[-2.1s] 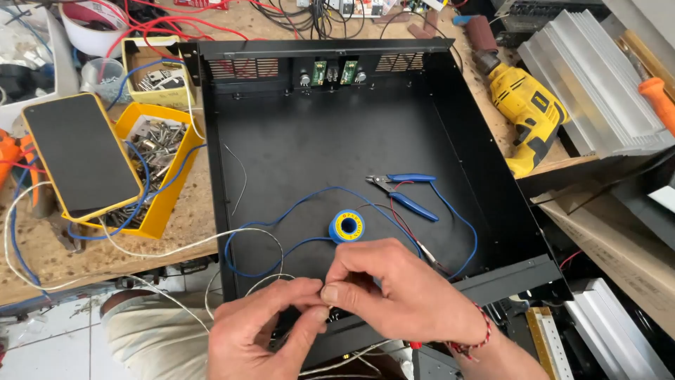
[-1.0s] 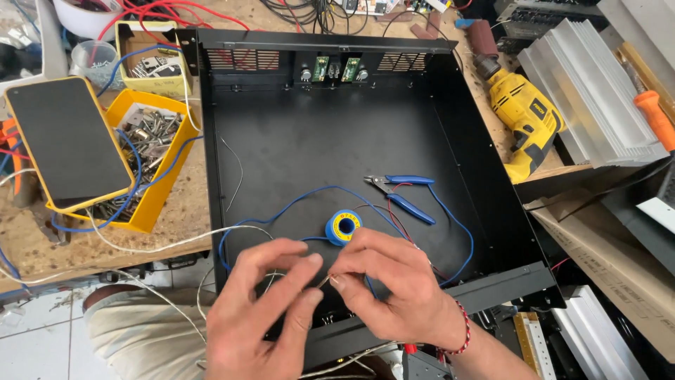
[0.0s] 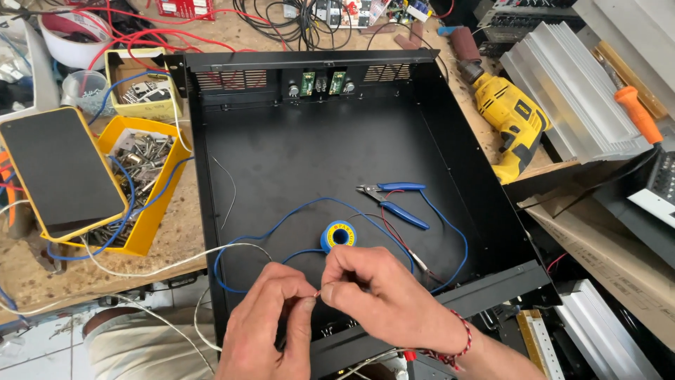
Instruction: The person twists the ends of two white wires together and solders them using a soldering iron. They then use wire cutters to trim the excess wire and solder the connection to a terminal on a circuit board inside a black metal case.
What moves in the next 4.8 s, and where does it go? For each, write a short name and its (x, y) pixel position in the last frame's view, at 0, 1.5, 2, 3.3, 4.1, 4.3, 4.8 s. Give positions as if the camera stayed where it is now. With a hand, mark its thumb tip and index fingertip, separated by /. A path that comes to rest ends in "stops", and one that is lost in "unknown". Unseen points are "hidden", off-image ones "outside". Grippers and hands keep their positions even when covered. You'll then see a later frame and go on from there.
white wire with stripped end: (317, 294) (316, 286) (313, 279) (310, 268) (313, 270) (318, 271) (312, 269)
left hand: (308, 296)/(311, 301) (316, 288)/(310, 302) (312, 285)/(310, 294) (309, 274)/(307, 284) (312, 277)/(310, 283) (315, 277)/(313, 285) (311, 274)/(307, 284)
right hand: (327, 290)/(342, 300) (330, 283)/(333, 281) (336, 281)/(337, 256) (363, 258)/(345, 239) (331, 268)/(331, 252) (331, 268)/(334, 275) (336, 263)/(337, 243)

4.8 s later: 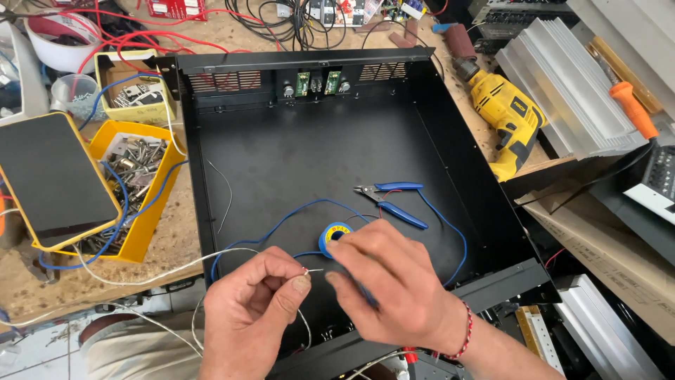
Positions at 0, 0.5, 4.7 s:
white wire with stripped end: (308, 272) (315, 273) (321, 311)
left hand: (307, 277)/(303, 288) (312, 282)/(312, 285) (318, 321)/(321, 330)
right hand: (332, 267)/(332, 247) (326, 275)/(333, 290) (380, 288)/(383, 299)

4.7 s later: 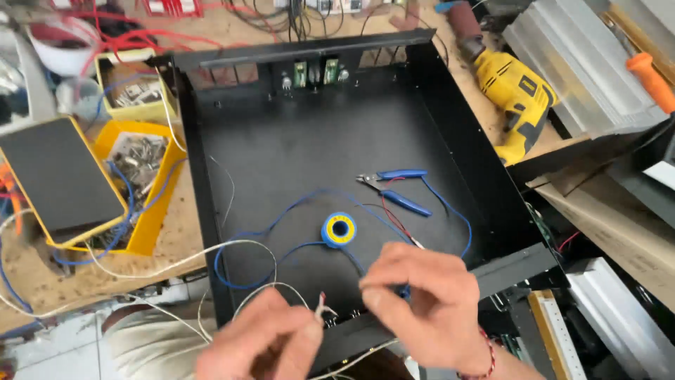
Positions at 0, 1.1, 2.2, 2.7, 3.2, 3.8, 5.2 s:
white wire with stripped end: (320, 311) (329, 303) (322, 293) (294, 271) (184, 345) (297, 246) (208, 370)
left hand: (317, 320)/(320, 330) (318, 304)/(320, 317) (320, 297)/(324, 301) (295, 280)/(302, 281) (115, 280)/(124, 245) (201, 297)/(206, 291) (166, 332)/(180, 317)
right hand: (370, 287)/(374, 298) (356, 273)/(353, 281) (347, 278)/(341, 278) (343, 301)/(330, 293) unknown

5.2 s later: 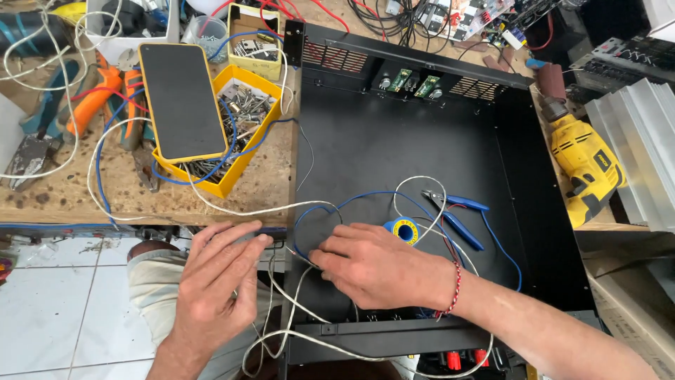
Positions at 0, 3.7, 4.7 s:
white wire with stripped end: (290, 301) (354, 246) (354, 246)
orange-handled soldering iron: hidden (481, 294) (377, 277)
short piece of solder wire: (313, 156) (297, 269) (298, 268)
left hand: (251, 253)/(268, 245) (241, 275)/(242, 262) (249, 269)/(250, 259)
right hand: (323, 273)/(315, 256) (510, 329)/(507, 271) (390, 291)/(389, 258)

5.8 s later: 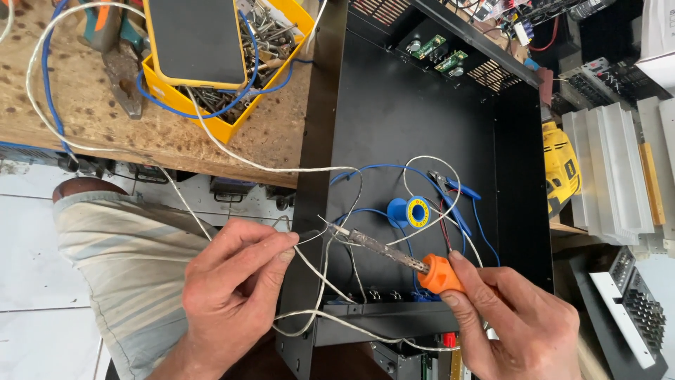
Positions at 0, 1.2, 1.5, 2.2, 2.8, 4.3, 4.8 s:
orange-handled soldering iron: (432, 271) (430, 270) (434, 270) (432, 270) (432, 270) (433, 273) (461, 247)
short piece of solder wire: (306, 241) (307, 239) (295, 231) (308, 237) (310, 236) (310, 236) (303, 234)
right hand: (446, 289)/(456, 254) (445, 288)/(455, 254) (449, 288)/(458, 254) (449, 289)/(454, 253) (451, 288)/(456, 254) (452, 291)/(458, 257) (479, 267)/(483, 233)

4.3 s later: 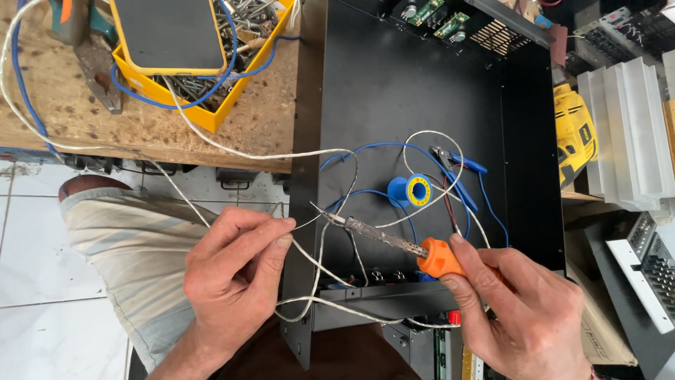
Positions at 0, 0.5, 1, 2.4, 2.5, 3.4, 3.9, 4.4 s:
orange-handled soldering iron: (432, 255) (461, 227) (440, 158) (421, 164) (422, 164) (420, 168) stops
right hand: (452, 273)/(457, 238) (480, 248)/(483, 212) (462, 161)/(444, 143) (439, 166)/(421, 148) stops

